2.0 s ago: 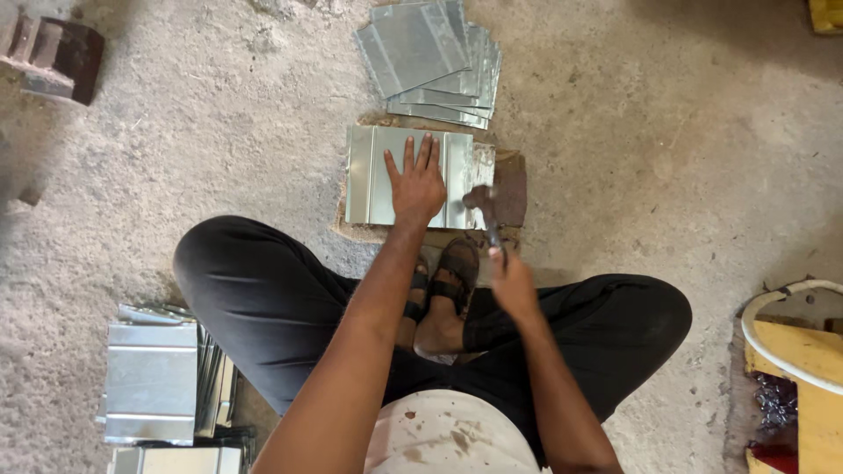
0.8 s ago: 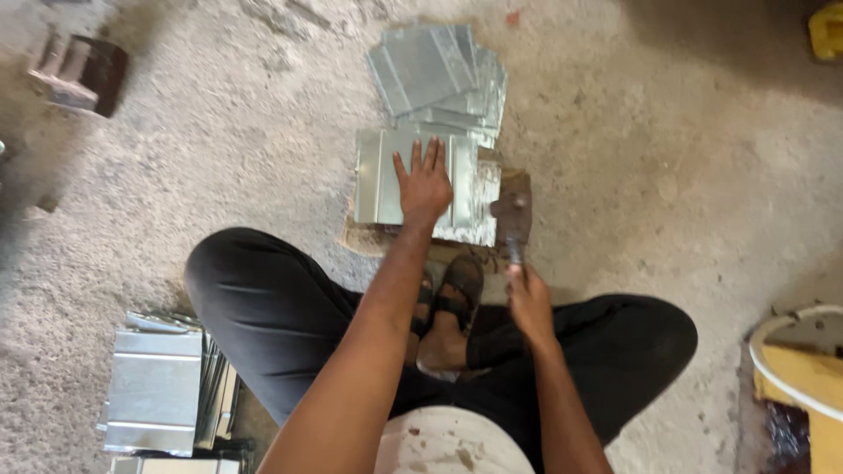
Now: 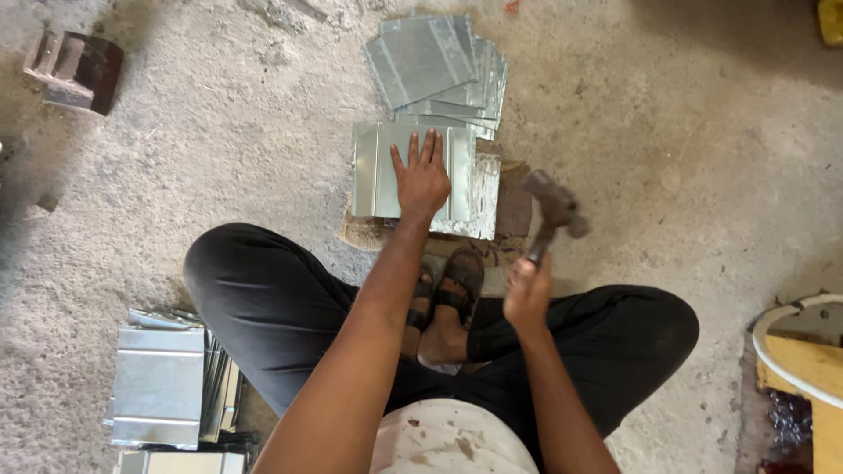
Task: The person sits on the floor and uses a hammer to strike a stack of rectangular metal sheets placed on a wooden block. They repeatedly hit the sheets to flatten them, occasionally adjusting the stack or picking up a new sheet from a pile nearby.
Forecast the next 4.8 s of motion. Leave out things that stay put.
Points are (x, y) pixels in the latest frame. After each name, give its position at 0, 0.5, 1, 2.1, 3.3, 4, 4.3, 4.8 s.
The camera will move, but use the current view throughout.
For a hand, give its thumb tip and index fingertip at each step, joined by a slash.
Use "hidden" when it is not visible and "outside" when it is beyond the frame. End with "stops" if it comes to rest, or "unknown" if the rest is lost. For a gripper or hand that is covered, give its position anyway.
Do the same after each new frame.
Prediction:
ball-peen hammer: (547, 229) (492, 216) (509, 202) (478, 190) (487, 246) (509, 219) (503, 230) (510, 263)
ribbed rectangular metal sheet: (412, 172) (410, 173) (411, 173) (397, 165) (406, 194) (416, 181) (428, 186) (430, 192)
left hand: (438, 162)/(436, 133) (436, 164)/(434, 133) (436, 163)/(433, 134) (430, 159)/(423, 128) (432, 245)/(442, 221) (407, 188)/(360, 170) (409, 191)/(379, 182) (403, 203)/(402, 203)
right hand: (524, 263)/(519, 261) (495, 238)/(500, 237) (503, 230)/(507, 228) (478, 206)/(481, 210) (472, 251)/(483, 263) (501, 232)/(499, 243) (497, 235)/(498, 255) (503, 273)/(504, 287)

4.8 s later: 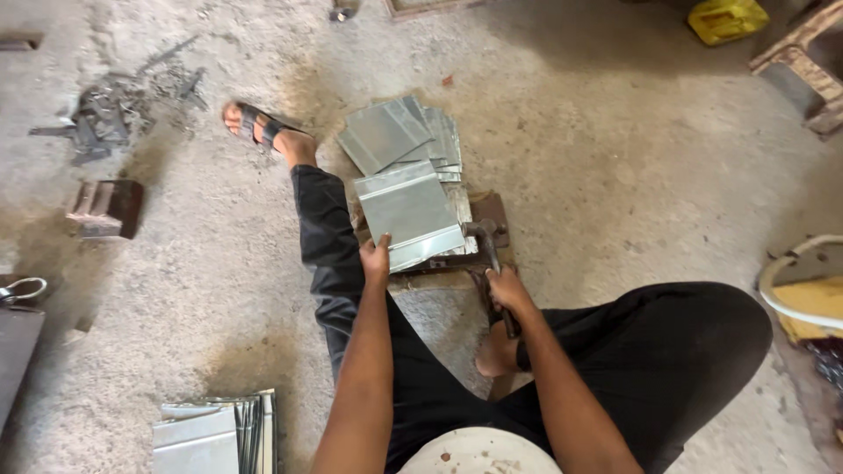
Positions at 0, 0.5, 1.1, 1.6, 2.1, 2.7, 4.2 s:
ball-peen hammer: (491, 258) (489, 258) (461, 252) (453, 239) (492, 227) (625, 266) (465, 229)
ribbed rectangular metal sheet: (408, 216) (408, 215) (402, 195) (407, 192) (397, 193) (399, 196) (389, 205)
left hand: (388, 228)/(388, 231) (386, 228)/(377, 233) (390, 208)/(352, 211) (397, 199)/(375, 204) (388, 199)/(371, 203) (389, 205)/(370, 209) (377, 215)/(361, 220)
right hand: (488, 268)/(493, 281) (485, 271)/(487, 280) (469, 275)/(471, 270) (465, 266)/(460, 280) (485, 252)/(478, 243) (550, 256)/(536, 248) (484, 244)/(482, 262)

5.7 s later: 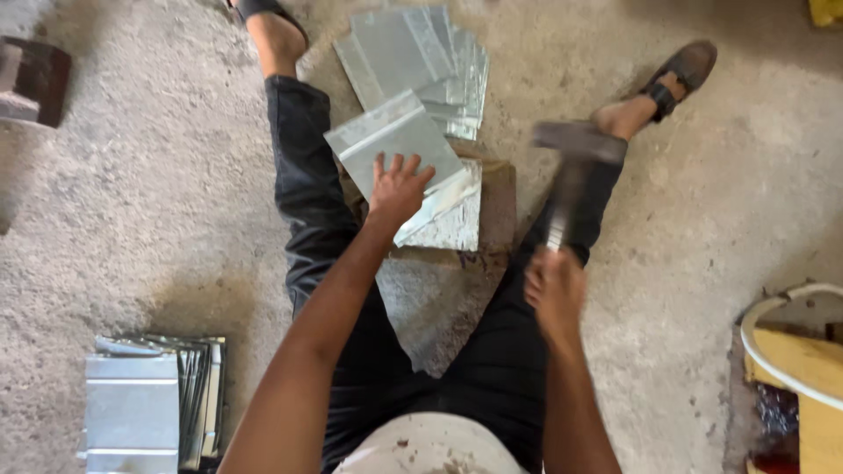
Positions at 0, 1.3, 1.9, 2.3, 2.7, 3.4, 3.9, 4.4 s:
ball-peen hammer: (568, 191) (571, 194) (549, 193) (470, 235) (702, 314) (590, 270) (633, 231) (524, 220)
left hand: (415, 185)/(432, 168) (440, 170)/(451, 144) (438, 166)/(450, 142) (438, 166)/(449, 141) stops
right hand: (554, 254)/(536, 267) (566, 259)/(541, 271) (546, 262)/(529, 276) (487, 269)/(484, 282) (613, 322)/(586, 301) (531, 284)/(521, 281) (574, 290)/(549, 281) (523, 278)/(504, 289)

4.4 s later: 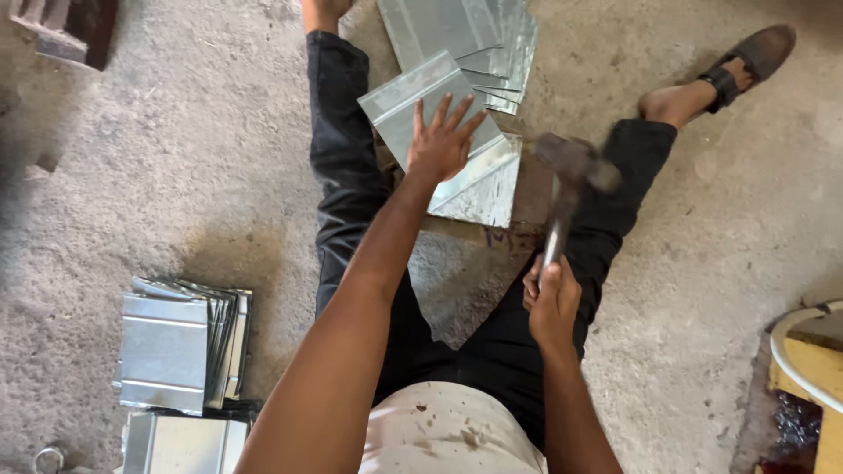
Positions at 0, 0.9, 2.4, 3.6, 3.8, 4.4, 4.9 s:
ball-peen hammer: (564, 204) (602, 284) (511, 224) (544, 218) stops
ribbed rectangular metal sheet: (437, 130) (434, 125) (448, 113) (435, 138) (451, 182) (455, 185) (464, 172)
left hand: (470, 137)/(485, 109) (448, 132)/(464, 95) (454, 124)/(471, 87) (454, 141)/(455, 104) (474, 185)/(468, 150) (429, 182)/(415, 166) (463, 226)/(486, 207)
right hand: (555, 265)/(532, 274) (538, 302)/(530, 292) (508, 263)/(501, 267) (545, 236)/(526, 256) stops

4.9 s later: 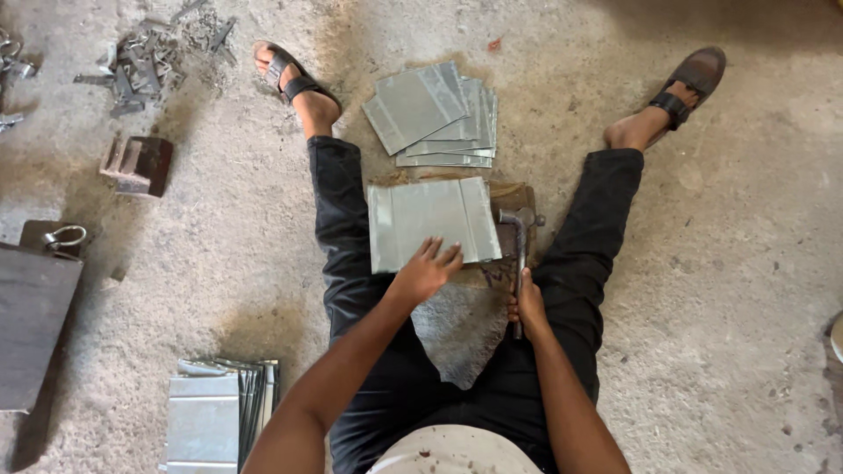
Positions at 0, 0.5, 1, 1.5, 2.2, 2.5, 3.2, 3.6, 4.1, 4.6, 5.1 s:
ball-peen hammer: (520, 253) (516, 246) (525, 204) (490, 207) (485, 231) (520, 184) (483, 201) (485, 209) (480, 217) (481, 221) (489, 219)
ribbed rectangular metal sheet: (433, 224) (421, 222) (414, 210) (413, 204) (406, 223) (407, 221) (405, 226) (403, 225) (400, 229) (399, 221) (398, 220)
left hand: (442, 270)/(459, 250) (454, 203)/(445, 177) (449, 199)/(445, 172) (448, 211)/(441, 184) (378, 217)/(345, 220) (379, 214)/(348, 218) (379, 235)/(348, 214) (374, 232)/(342, 211) (374, 230)/(341, 210) (371, 226)/(339, 207) (371, 221)/(341, 206)
right hand: (529, 269)/(514, 289) (521, 263)/(505, 281) (513, 223)/(522, 205) (484, 218)/(495, 203) (487, 247)/(496, 238) (508, 204)/(518, 177) (484, 220)/(493, 208) (480, 228)/(489, 213) (483, 226)/(493, 215) (478, 237)/(486, 226) (489, 236)/(499, 228)

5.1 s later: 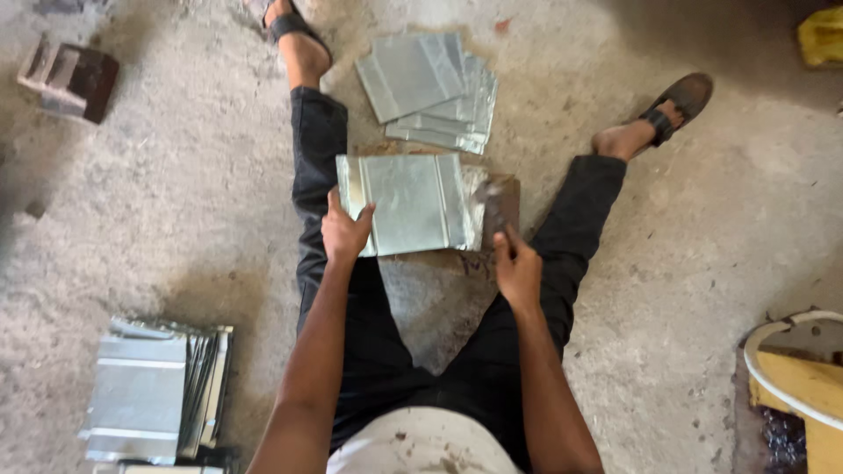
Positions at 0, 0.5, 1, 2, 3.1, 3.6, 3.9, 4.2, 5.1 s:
ball-peen hammer: (499, 216) (497, 228) (512, 217) (519, 265) (531, 268) (528, 270) (512, 255) (531, 220) (494, 217)
ribbed rectangular metal sheet: (400, 204) (403, 195) (401, 192) (407, 164) (417, 191) (417, 198) (420, 232) (416, 240) (410, 241)
left hand: (372, 202)/(340, 181) (373, 197)/(338, 178) (371, 194)/(336, 177) (426, 251)/(414, 246) (373, 253)/(373, 247) (381, 200)/(350, 185) (378, 227)/(349, 204) (374, 233)/(346, 205) (370, 232)/(341, 207)
right hand: (498, 234)/(507, 226) (496, 246)/(505, 234) (510, 238)/(515, 229) (518, 263)/(506, 267) (539, 265)/(523, 279) (525, 281)/(521, 270) (505, 273)/(516, 251) (520, 248)/(537, 225) (499, 227)/(513, 210)

